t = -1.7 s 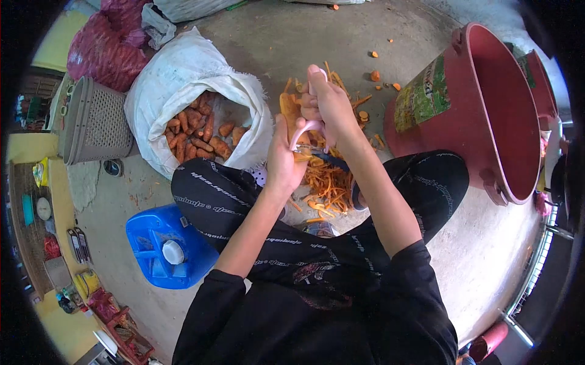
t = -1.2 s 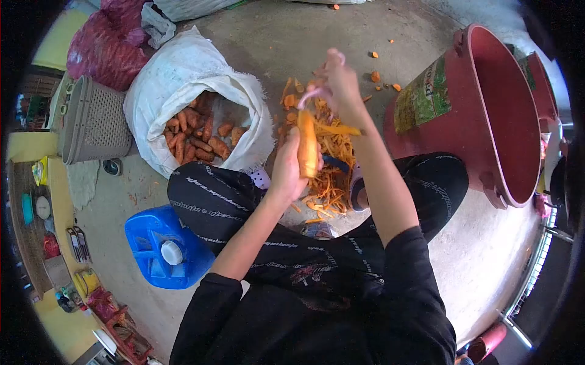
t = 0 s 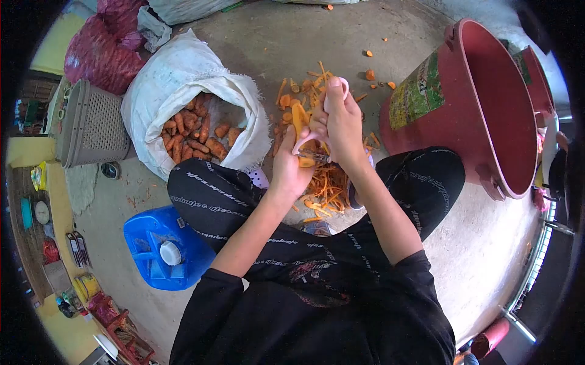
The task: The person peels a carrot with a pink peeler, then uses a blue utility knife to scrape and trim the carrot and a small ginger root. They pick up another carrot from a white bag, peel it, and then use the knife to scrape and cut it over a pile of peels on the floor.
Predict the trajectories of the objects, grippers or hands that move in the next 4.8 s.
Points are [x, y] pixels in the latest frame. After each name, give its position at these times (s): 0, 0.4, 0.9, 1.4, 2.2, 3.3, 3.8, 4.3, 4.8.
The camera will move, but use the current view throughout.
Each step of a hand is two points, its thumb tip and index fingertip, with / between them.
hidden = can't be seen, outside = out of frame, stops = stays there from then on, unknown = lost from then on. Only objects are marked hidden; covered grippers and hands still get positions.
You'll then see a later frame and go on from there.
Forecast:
peeled carrot: [303, 133] [305, 139] [310, 137] [308, 132] [306, 135] [305, 136] [300, 133] [302, 131] [308, 146]
pink peeler: [323, 123] [318, 104] [331, 69] [327, 130] [340, 95] [347, 76] [329, 135] [322, 128] [324, 96]
left hand: [293, 127]/[304, 128] [296, 125]/[308, 123] [297, 128]/[310, 127] [294, 126]/[303, 135] [293, 125]/[307, 122] [291, 121]/[312, 119] [288, 122]/[308, 121] [295, 126]/[310, 117] [293, 127]/[310, 125]
right hand: [334, 80]/[325, 99] [322, 67]/[319, 85] [321, 58]/[332, 59] [337, 84]/[327, 103] [352, 55]/[341, 72] [349, 44]/[345, 54] [352, 89]/[336, 108] [330, 83]/[325, 104] [333, 56]/[326, 77]

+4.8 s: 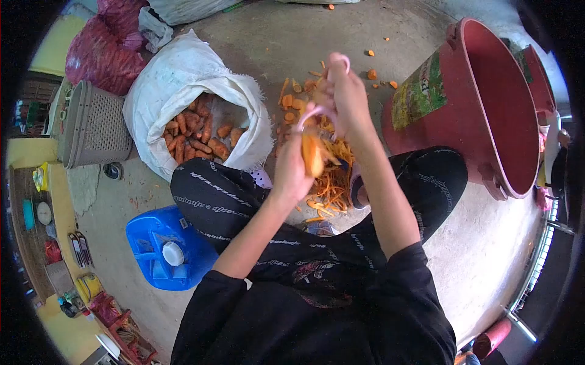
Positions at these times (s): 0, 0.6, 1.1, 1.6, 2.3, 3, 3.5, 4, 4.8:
peeled carrot: [311, 146] [305, 137] [302, 136] [304, 132] [312, 144] [309, 135] [316, 143] [304, 135] [307, 134]
pink peeler: [326, 97] [344, 92] [331, 135] [326, 129] [325, 80] [332, 135] [341, 67] [336, 138] [321, 128]
right hand: [335, 56]/[328, 77] [362, 54]/[347, 73] [349, 91]/[336, 109] [334, 87]/[331, 107] [331, 46]/[326, 61] [344, 88]/[335, 108] [340, 36]/[340, 48] [362, 95]/[342, 110] [326, 84]/[324, 101]

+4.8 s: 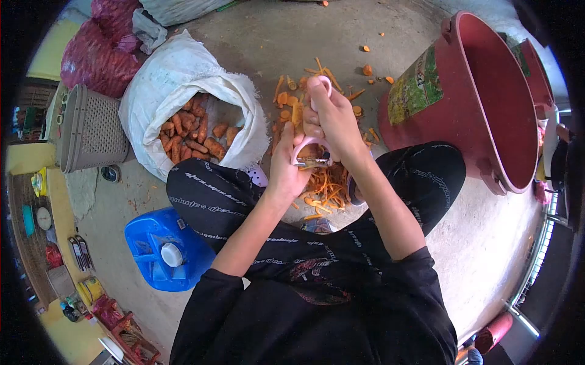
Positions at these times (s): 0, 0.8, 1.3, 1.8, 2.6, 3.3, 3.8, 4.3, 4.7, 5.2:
peeled carrot: [301, 131] [299, 135] [299, 131] [298, 126] [301, 130] [297, 131] [308, 143] [304, 134] [307, 131] [321, 148]
pink peeler: [314, 125] [356, 65] [321, 127] [317, 120] [342, 76] [326, 126] [324, 80] [333, 112] [325, 125] [346, 82]
left hand: [290, 127]/[306, 125] [288, 124]/[309, 117] [287, 123]/[305, 119] [287, 125]/[305, 113] [287, 118]/[310, 118] [281, 122]/[301, 118] [293, 132]/[312, 128] [290, 120]/[307, 121] [292, 124]/[313, 122] [307, 129]/[332, 135]
right hand: [318, 80]/[316, 98] [345, 54]/[347, 64] [337, 81]/[327, 102] [323, 75]/[319, 95] [344, 46]/[336, 55] [339, 82]/[330, 100] [332, 48]/[327, 63] [350, 72]/[337, 87] [332, 84]/[325, 101] [354, 54]/[350, 65]

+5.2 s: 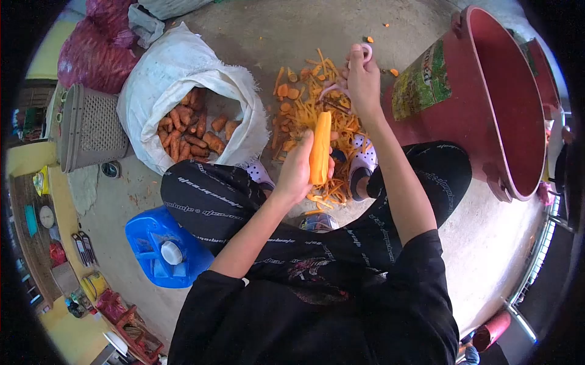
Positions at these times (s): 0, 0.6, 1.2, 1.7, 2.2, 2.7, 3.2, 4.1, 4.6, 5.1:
peeled carrot: [320, 149] [303, 132] [301, 136] [302, 136] [306, 136] [314, 146] [310, 137] [295, 131] [294, 135] [326, 101]
pink peeler: [347, 78] [322, 133] [335, 111] [318, 115] [347, 112] [338, 101] [342, 116] [337, 110] [322, 151] [360, 129]
left hand: [305, 129]/[332, 135] [294, 123]/[310, 120] [287, 120]/[306, 118] [289, 121]/[307, 117] [293, 122]/[311, 117] [302, 128]/[319, 123] [296, 124]/[315, 118] [282, 116]/[303, 114] [289, 113]/[297, 123] [237, 107]/[247, 112]
right hand: [356, 47]/[352, 60] [321, 89]/[319, 104] [322, 90]/[327, 94] [299, 134]/[315, 109] [357, 68]/[347, 83] [344, 62]/[337, 76] [346, 73]/[340, 87] [323, 103]/[327, 104] [298, 163]/[317, 135] [348, 118]/[351, 113]

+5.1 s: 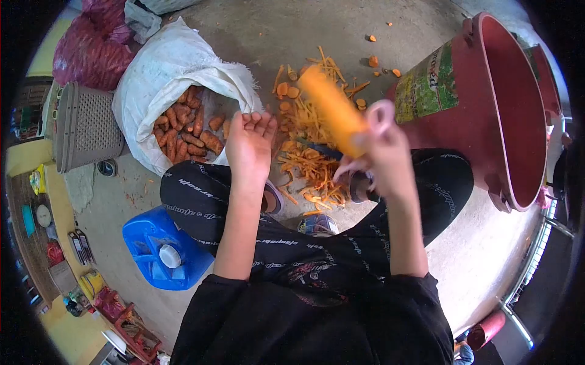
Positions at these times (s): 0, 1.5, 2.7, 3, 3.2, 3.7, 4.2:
pink peeler: [367, 141] [356, 130] [382, 87] [381, 73] [370, 63] [336, 104] [333, 115]
unpeeled split carrot: hidden [196, 118] [198, 111] [203, 103] [196, 92] [269, 136] [291, 124]
left hand: [237, 112]/[248, 116] [196, 121]/[194, 124] [207, 112]/[200, 112] [210, 105]/[208, 101] [198, 89]/[203, 82] [264, 124]/[269, 123] [303, 126]/[292, 119]
right hand: [356, 130]/[358, 123] [345, 124]/[349, 118] [387, 84]/[394, 84] [377, 79]/[381, 80] [377, 50]/[374, 57] [342, 98]/[340, 99] [329, 156]/[331, 147]

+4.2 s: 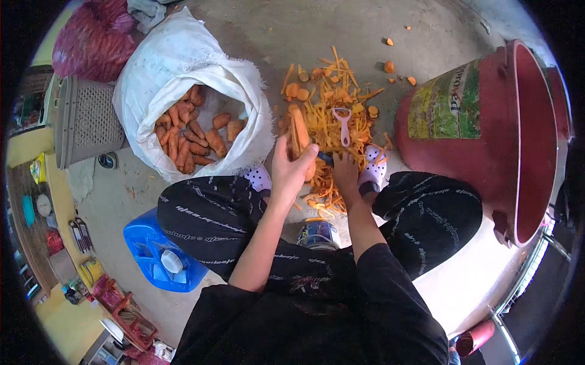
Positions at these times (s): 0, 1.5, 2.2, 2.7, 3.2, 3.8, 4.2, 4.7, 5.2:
unpeeled split carrot: [302, 141] [325, 162] [323, 160] [322, 153] [295, 151] [300, 164] [302, 155] [313, 163] [313, 162]
blue utility knife: [329, 160] [357, 141] [360, 146] [352, 151] [328, 160] [334, 156] [348, 160] [331, 161] [330, 158]
left hand: [314, 146]/[302, 135] [320, 180]/[310, 155] [320, 167]/[304, 150] [303, 152]/[304, 159] [278, 149]/[284, 131] [290, 155]/[295, 135] [320, 164]/[305, 141] [318, 171]/[310, 148] [320, 169]/[308, 148]
right hand: [336, 165]/[339, 156] [357, 139]/[350, 142] [363, 139]/[352, 140] [358, 140]/[347, 142] [328, 156]/[324, 155] [315, 180]/[324, 160] [354, 145]/[346, 136] [306, 182]/[341, 173] [306, 180]/[338, 173]

